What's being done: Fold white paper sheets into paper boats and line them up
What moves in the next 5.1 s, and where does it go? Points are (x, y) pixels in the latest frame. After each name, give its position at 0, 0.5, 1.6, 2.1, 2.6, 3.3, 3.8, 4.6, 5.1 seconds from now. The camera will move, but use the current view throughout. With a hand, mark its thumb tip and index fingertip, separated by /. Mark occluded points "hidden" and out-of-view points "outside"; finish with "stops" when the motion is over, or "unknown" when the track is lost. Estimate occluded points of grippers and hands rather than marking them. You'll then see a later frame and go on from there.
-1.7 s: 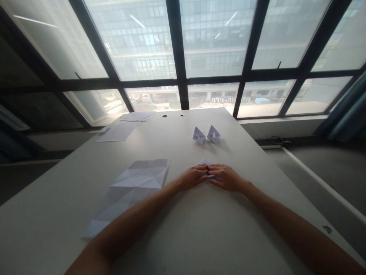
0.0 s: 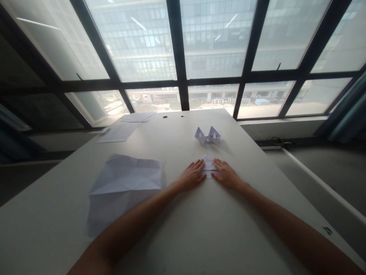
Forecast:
left hand: (206, 176)/(206, 163) (206, 176)/(206, 163) (192, 166)/(202, 163) (207, 176)/(208, 164) (205, 174)/(199, 161) (198, 167)/(198, 160) (198, 167)/(200, 158) (198, 168)/(198, 156) (196, 164)/(196, 164)
right hand: (213, 174)/(212, 163) (211, 175)/(212, 161) (222, 165)/(213, 161) (208, 177)/(205, 165) (212, 172)/(218, 162) (217, 167)/(217, 161) (217, 168)/(215, 158) (218, 164)/(216, 163) (219, 163)/(217, 162)

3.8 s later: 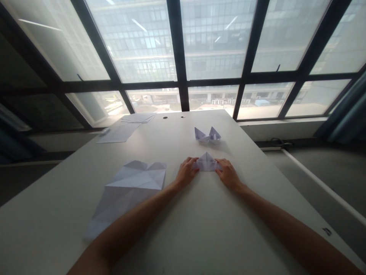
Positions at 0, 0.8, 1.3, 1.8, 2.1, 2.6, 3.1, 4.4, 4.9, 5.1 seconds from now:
left hand: (197, 168)/(200, 159) (198, 169)/(198, 157) (196, 165)/(196, 165) (196, 165)/(197, 165) (195, 163)/(197, 161) (194, 161)/(195, 160) (195, 162)/(197, 163) (199, 166)/(199, 168) (199, 166)/(199, 168) (199, 164)/(197, 171)

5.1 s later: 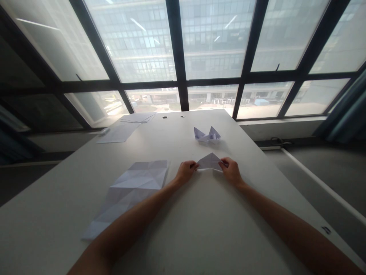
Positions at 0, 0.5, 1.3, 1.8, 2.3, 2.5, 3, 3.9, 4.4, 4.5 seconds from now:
folded white paper (boat in progress): (210, 162) (209, 162) (207, 164) (207, 164) (206, 160) (205, 159) (205, 161) (200, 157) stops
left hand: (198, 164)/(197, 170) (199, 164)/(199, 165) (199, 164)/(201, 163) (199, 166)/(202, 162) (198, 163)/(199, 161) (197, 162)/(198, 160) (195, 161)/(196, 159) (192, 159)/(194, 157) stops
right hand: (219, 162)/(218, 162) (218, 162)/(218, 162) (216, 164)/(215, 164) (217, 162)/(216, 161) (225, 157)/(221, 155) (223, 157)/(220, 155) (219, 161)/(219, 161) (215, 166)/(211, 162) (217, 165)/(213, 163) (217, 164)/(213, 163)

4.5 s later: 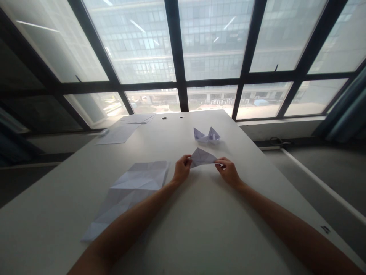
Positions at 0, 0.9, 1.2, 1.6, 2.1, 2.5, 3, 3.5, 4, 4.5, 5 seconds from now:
folded white paper (boat in progress): (201, 157) (204, 159) (205, 160) (207, 161) (207, 166) (207, 166) (208, 169) (206, 175) stops
left hand: (192, 160)/(193, 157) (196, 161)/(196, 158) (199, 162)/(198, 162) (199, 165)/(199, 159) (195, 166)/(199, 161) (196, 168)/(200, 166) (202, 174)/(209, 171) (206, 179)/(211, 167) stops
right hand: (216, 164)/(213, 164) (219, 160)/(218, 158) (220, 159)/(219, 161) (222, 159)/(222, 157) (222, 164)/(222, 165) (223, 164)/(222, 165) (214, 170)/(216, 166) (209, 174)/(206, 164) (214, 168)/(216, 159) (211, 173)/(211, 162) (201, 187)/(209, 166)

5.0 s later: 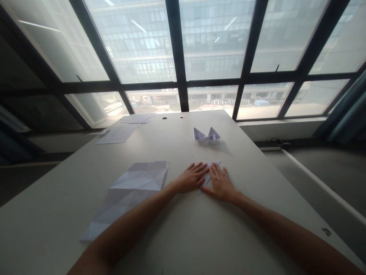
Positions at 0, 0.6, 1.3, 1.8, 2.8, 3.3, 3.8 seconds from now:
left hand: (205, 180)/(211, 169) (204, 180)/(211, 170) (204, 174)/(207, 165) (203, 175)/(210, 171) (206, 180)/(211, 170) (205, 176)/(209, 167) (202, 174)/(205, 164)
right hand: (201, 188)/(209, 167) (206, 176)/(209, 163) unknown

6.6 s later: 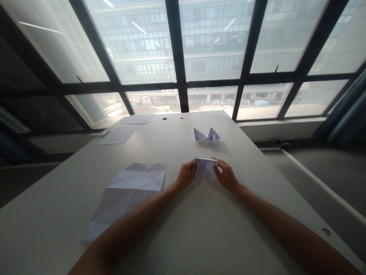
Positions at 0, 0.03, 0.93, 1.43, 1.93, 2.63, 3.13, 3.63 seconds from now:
folded white paper (boat in progress): (205, 167) (204, 167) (203, 167) (205, 166) (207, 178) (205, 178) (205, 173) (207, 172)
left hand: (197, 163)/(200, 159) (197, 163)/(200, 159) (198, 164)/(200, 161) (196, 160)/(199, 161) (205, 177)/(208, 166) (208, 180)/(207, 166) (202, 172)/(204, 163) (207, 181)/(208, 170)
right hand: (215, 165)/(210, 158) (215, 166)/(209, 158) (210, 169)/(209, 157) (214, 165)/(212, 161) (212, 171)/(210, 169) (209, 178)/(202, 167) (214, 173)/(207, 164) (214, 172)/(209, 164)

